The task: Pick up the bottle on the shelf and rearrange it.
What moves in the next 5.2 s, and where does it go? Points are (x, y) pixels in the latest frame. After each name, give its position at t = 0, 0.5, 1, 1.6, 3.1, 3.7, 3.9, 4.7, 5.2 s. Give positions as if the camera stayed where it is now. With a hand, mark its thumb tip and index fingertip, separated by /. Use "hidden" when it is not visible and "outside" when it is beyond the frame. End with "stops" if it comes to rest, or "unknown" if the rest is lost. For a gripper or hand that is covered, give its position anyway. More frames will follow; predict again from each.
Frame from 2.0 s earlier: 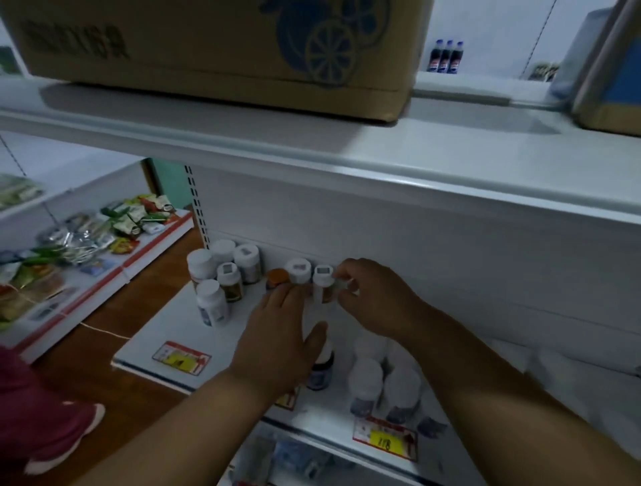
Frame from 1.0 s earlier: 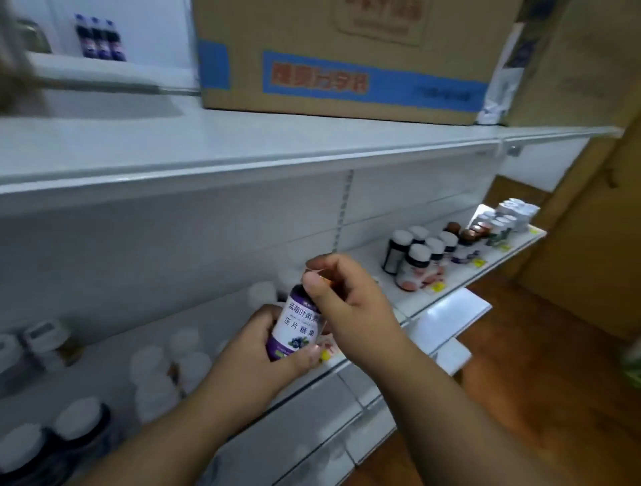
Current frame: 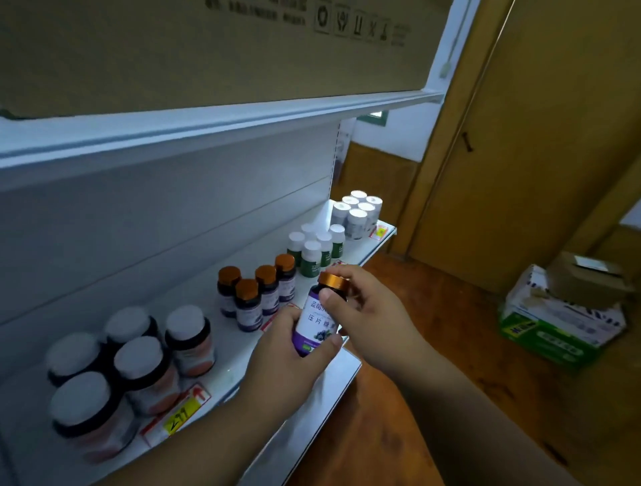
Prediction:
purple bottle with orange cap: (319, 316) (310, 220) (256, 254) (239, 274) stops
left hand: (337, 334)/(318, 321) (295, 267)/(284, 257) (281, 274)/(230, 255) (258, 284)/(217, 284) unknown
right hand: (322, 289)/(324, 271) (297, 215)/(298, 196) (247, 261)/(241, 256) (223, 246)/(202, 244) unknown

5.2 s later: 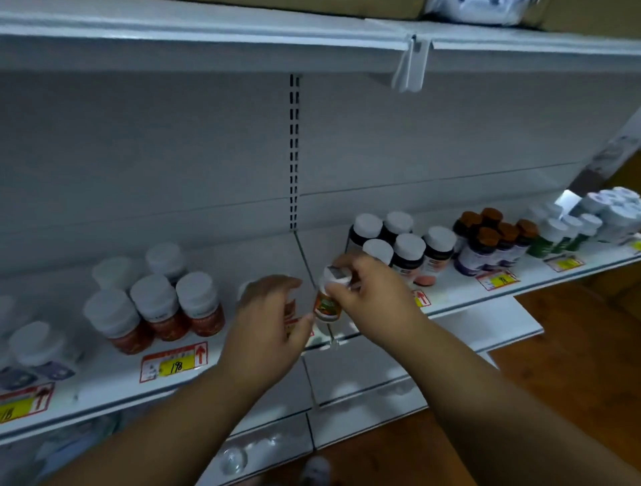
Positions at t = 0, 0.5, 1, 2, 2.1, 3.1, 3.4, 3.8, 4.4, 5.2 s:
small white bottle with orange label: (332, 295) (309, 288) (302, 292) stops
left hand: (311, 316)/(301, 283) (292, 308)/(280, 273) outside outside outside outside outside outside outside (19, 361)/(15, 285)
right hand: (327, 281)/(331, 264) (312, 291)/(306, 268) outside outside outside outside outside outside outside (25, 296)/(38, 295)

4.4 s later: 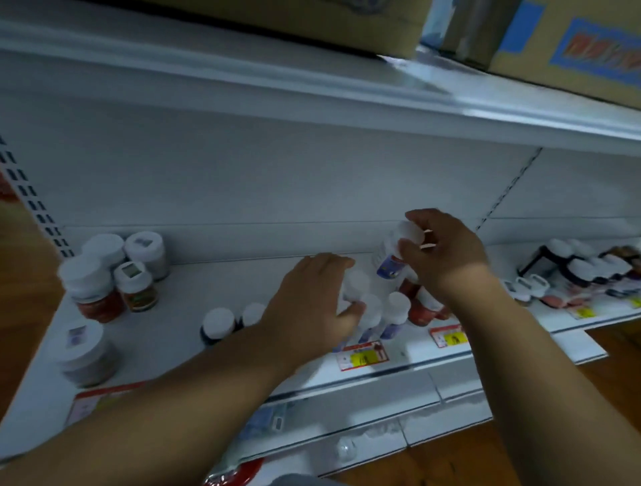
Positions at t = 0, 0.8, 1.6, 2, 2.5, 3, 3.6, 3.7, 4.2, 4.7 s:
white bottle with blue-purple label: (397, 252) hidden hidden hidden hidden hidden (385, 285) stops
small white bottle with orange label: (136, 287) (136, 287) (132, 289) (130, 291) (129, 282) (444, 293) (551, 250) (528, 255) (505, 275) (544, 284)
left hand: (363, 303)/(351, 257) (399, 319)/(361, 263) (142, 296)/(136, 271) (67, 307)/(73, 273) (132, 290)/(135, 259) (450, 313)/(443, 287) (560, 318)/(552, 296) (550, 313)/(539, 292) (532, 316)/(518, 299) (526, 306)/(523, 292)
right hand: (401, 240)/(403, 213) (380, 273)/(377, 273) (157, 267)/(157, 256) (123, 280)/(126, 260) (135, 275)/(158, 262) (449, 272)/(454, 264) (550, 239)/(559, 235) (522, 249)/(528, 243) (495, 276)/(497, 271) (502, 248)/(499, 246)

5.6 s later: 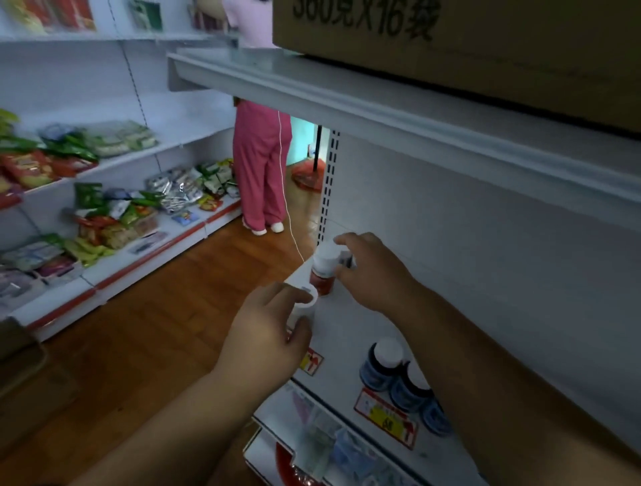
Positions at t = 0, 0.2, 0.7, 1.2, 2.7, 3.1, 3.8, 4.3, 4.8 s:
white jar with barcode on lid: (359, 263) (357, 263) (360, 289) (347, 308) hidden (327, 325) stops
white bottle with red label: (325, 268) (325, 268) (325, 268) (325, 268) (437, 321) outside outside outside outside
left hand: (306, 319)/(309, 299) (294, 299)/(297, 277) (297, 310)/(311, 287) (296, 317)/(310, 289) (405, 326)/(415, 318) outside outside outside outside
right hand: (338, 262)/(333, 237) (356, 256)/(359, 247) (354, 275)/(373, 266) (337, 275)/(360, 292) (450, 267)/(473, 290) outside outside outside outside

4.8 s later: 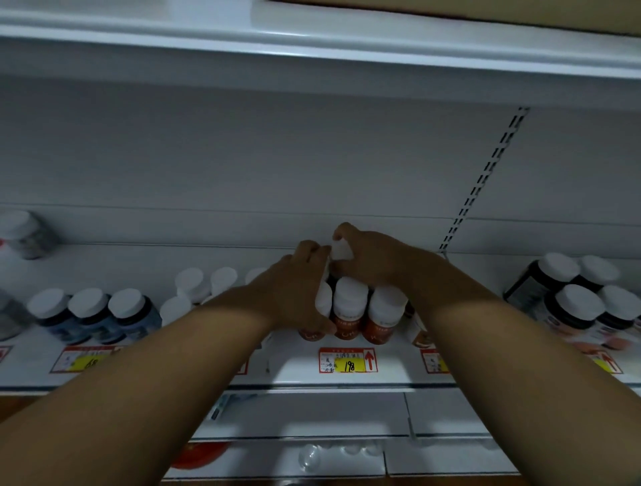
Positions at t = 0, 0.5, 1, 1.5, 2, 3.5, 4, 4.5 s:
white bottle with red label: (340, 253) (336, 263) (364, 266) (393, 269) (393, 269) hidden hidden hidden
white jar with plain lid: (27, 234) (27, 234) (27, 234) (27, 234) (27, 234) outside (6, 265) (24, 269)
left hand: (335, 332)/(332, 247) (343, 325)/(329, 248) (373, 309)/(362, 237) (192, 269)/(184, 239) outside outside outside outside
right hand: (330, 261)/(335, 242) (338, 254)/(334, 247) (388, 248)/(382, 248) (234, 248)/(233, 237) outside outside outside outside/(1, 247)

